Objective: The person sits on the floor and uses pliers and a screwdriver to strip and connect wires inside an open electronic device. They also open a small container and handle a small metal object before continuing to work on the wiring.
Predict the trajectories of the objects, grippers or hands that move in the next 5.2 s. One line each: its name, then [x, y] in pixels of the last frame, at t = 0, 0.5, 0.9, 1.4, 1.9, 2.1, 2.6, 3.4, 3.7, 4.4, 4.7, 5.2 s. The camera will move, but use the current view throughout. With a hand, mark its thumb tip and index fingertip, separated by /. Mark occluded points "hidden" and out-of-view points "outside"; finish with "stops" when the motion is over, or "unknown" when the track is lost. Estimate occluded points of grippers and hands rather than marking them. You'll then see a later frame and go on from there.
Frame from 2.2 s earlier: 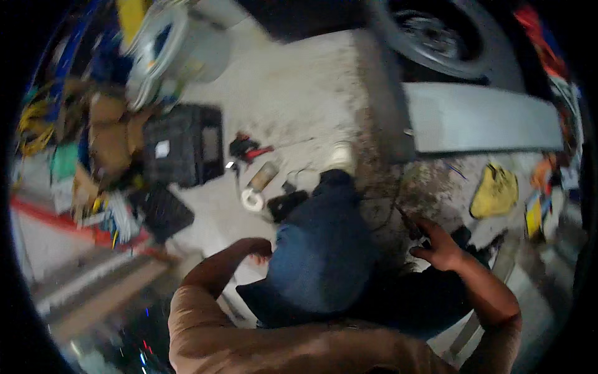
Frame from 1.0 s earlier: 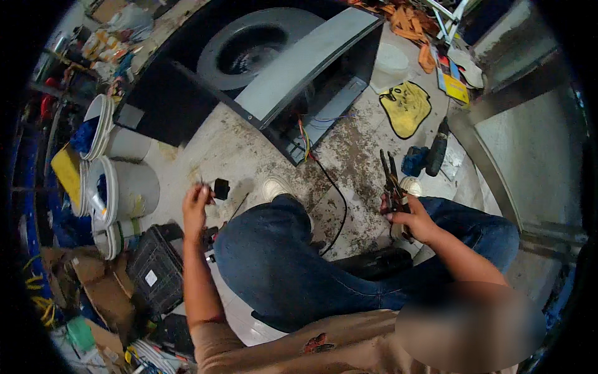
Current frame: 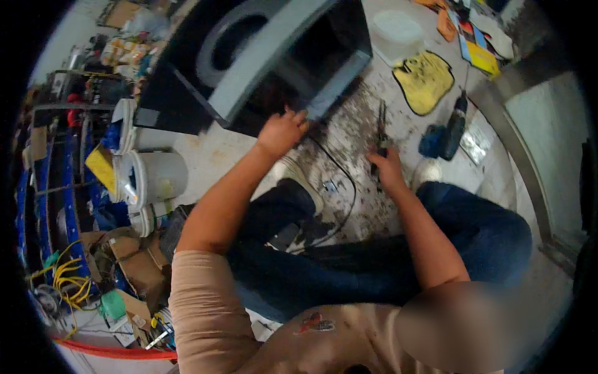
wire stripper pliers: [381, 138] [397, 132] [395, 136] [378, 143] [342, 154] [338, 153] [335, 156] [334, 156] [335, 153] [333, 152] [335, 153] [354, 154]
left hand: [296, 131]/[303, 121] [291, 135]/[295, 132] [291, 149]/[297, 145] [303, 137]/[311, 129] [311, 125]/[314, 122] [315, 126]/[313, 124] [315, 130]/[313, 129] [316, 129]/[313, 127] [315, 125]/[313, 123] [317, 125]/[312, 125] [319, 125]/[314, 124] [309, 131]/[311, 122]
right hand: [369, 154]/[377, 147] [384, 142]/[384, 138] [382, 144]/[384, 140] [365, 156]/[367, 148] [335, 178]/[336, 172] [329, 174]/[333, 167] [327, 174]/[326, 167] [325, 174]/[333, 167] [327, 170]/[329, 168] [324, 170]/[334, 166] [325, 168]/[336, 163] [339, 159]/[343, 164]

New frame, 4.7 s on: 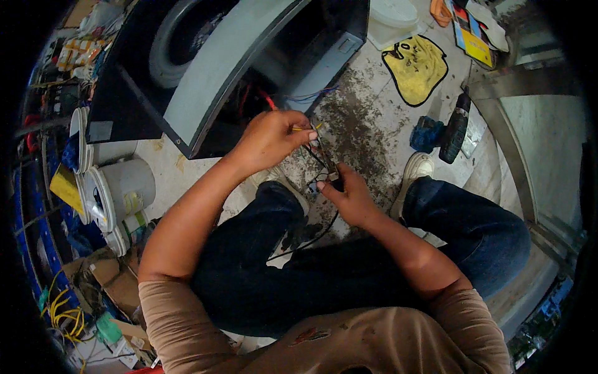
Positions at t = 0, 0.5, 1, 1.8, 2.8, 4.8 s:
wire stripper pliers: [328, 164] [350, 162] [344, 158] [333, 159] [326, 164] [343, 153]
left hand: [312, 136]/[304, 132] [299, 143]/[301, 131] [285, 148]/[287, 146] [303, 129]/[300, 126] [307, 132]/[302, 128] [282, 129]/[285, 124]
right hand: [318, 184]/[329, 175] [333, 171]/[336, 173] [330, 172]/[332, 169] [324, 183]/[324, 176] [316, 190]/[318, 174] [328, 172]/[336, 171]

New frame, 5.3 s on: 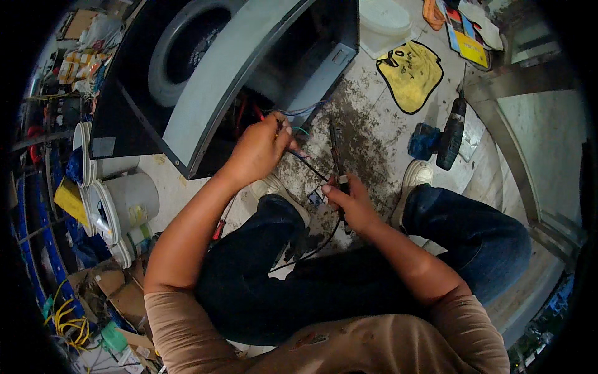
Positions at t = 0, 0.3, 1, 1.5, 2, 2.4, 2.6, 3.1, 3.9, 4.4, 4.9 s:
wire stripper pliers: [337, 166] [332, 171] [324, 175] [323, 175] [323, 175] [324, 174] [323, 175] [322, 174] [320, 173] [326, 171] [343, 166]
left hand: [290, 130]/[286, 131] [297, 127]/[296, 129] [300, 137]/[293, 132] [301, 133]/[297, 128] [303, 142]/[298, 135] [305, 145]/[302, 137] [303, 146]/[302, 138] [300, 146]/[299, 139] [304, 147]/[301, 142] [306, 153]/[293, 143] [284, 159]/[290, 151]
right hand: [323, 188]/[329, 182] [322, 192]/[322, 191] [317, 195]/[312, 194] [315, 196]/[313, 191] [313, 198]/[309, 191] [312, 197]/[314, 191] [312, 198]/[315, 191] [311, 199]/[315, 197] [309, 199]/[321, 184] [315, 191]/[328, 179] [326, 183]/[331, 181]

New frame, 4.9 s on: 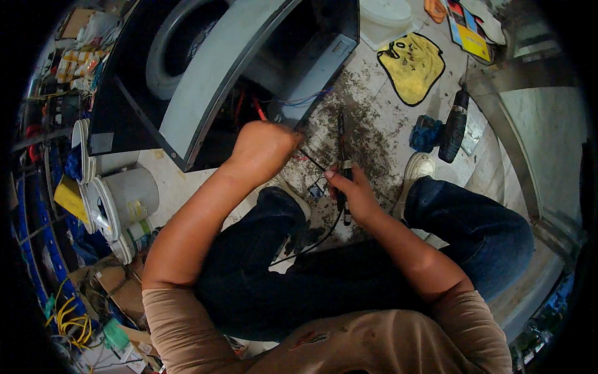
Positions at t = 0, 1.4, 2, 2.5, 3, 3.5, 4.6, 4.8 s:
wire stripper pliers: [344, 157] [325, 168] [323, 165] [335, 158] [335, 159] [326, 164] [319, 164] [319, 161]
left hand: [283, 150]/[289, 143] [297, 138]/[298, 133] [303, 140]/[298, 134] [299, 144]/[289, 135] [280, 148]/[282, 143] [296, 137]/[294, 131] [301, 134]/[296, 129] [299, 132]/[297, 130]
right hand: [327, 174]/[331, 173] [317, 192]/[312, 178] [314, 191]/[323, 179] [320, 181]/[336, 168] [320, 179]/[327, 173] [316, 186]/[314, 177] [307, 190]/[320, 173] [306, 188]/[318, 174]

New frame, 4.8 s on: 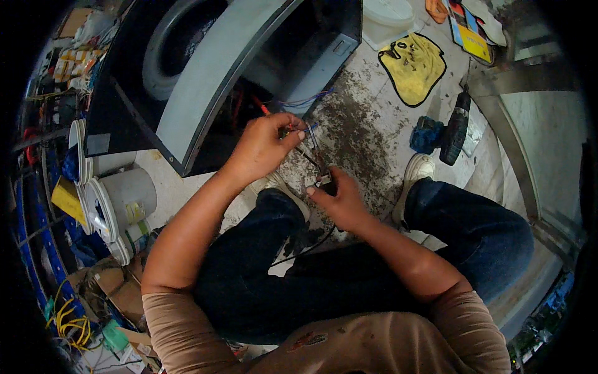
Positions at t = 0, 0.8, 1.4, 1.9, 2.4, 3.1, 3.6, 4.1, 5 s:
wire stripper pliers: [320, 164] [322, 165] [357, 155] [346, 163] [344, 163] [326, 168] stops
red-sleeved bundle of colored wires: [264, 109] [265, 110] [263, 111] [257, 118] [250, 117] [263, 109] [265, 112] stops
left hand: [300, 135]/[298, 132] [300, 138]/[294, 130] [300, 144]/[293, 128] [268, 152]/[268, 152] [260, 154]/[258, 154] [298, 135]/[296, 130] [299, 140]/[296, 135] [298, 140]/[297, 136] [308, 149]/[297, 140]
right hand: [307, 191]/[319, 177] [312, 189]/[322, 178] [336, 165]/[342, 167] [329, 173]/[334, 179] [328, 175]/[332, 183] [320, 188]/[311, 182] [316, 194]/[311, 185] [311, 196]/[315, 185] [313, 195]/[324, 180]

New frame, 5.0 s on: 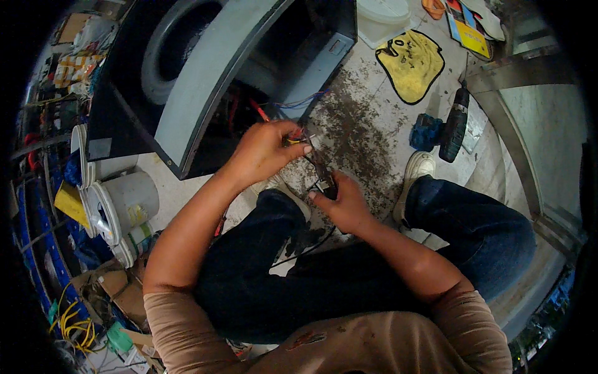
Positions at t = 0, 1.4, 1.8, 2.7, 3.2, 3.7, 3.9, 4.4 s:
wire stripper pliers: [320, 168] [355, 164] [349, 153] [333, 151] [328, 154] [331, 156] [330, 156] [351, 156]
blue and purple wires: [297, 102] [302, 82] [318, 94] [306, 121] [310, 121] [314, 123] [314, 126] [321, 109]
left hand: [304, 150]/[293, 141] [314, 90]/[309, 76] [313, 103]/[312, 94] [312, 124]/[309, 119] [312, 123]/[307, 123] [317, 126]/[310, 124] [316, 133]/[306, 129] [322, 116]/[319, 98]
right hand: [311, 195]/[322, 180] [344, 166]/[339, 177] [341, 164]/[333, 161] [326, 174]/[322, 164] [319, 179]/[325, 163] [321, 178]/[332, 162] [322, 178]/[333, 165] [337, 163]/[337, 164]

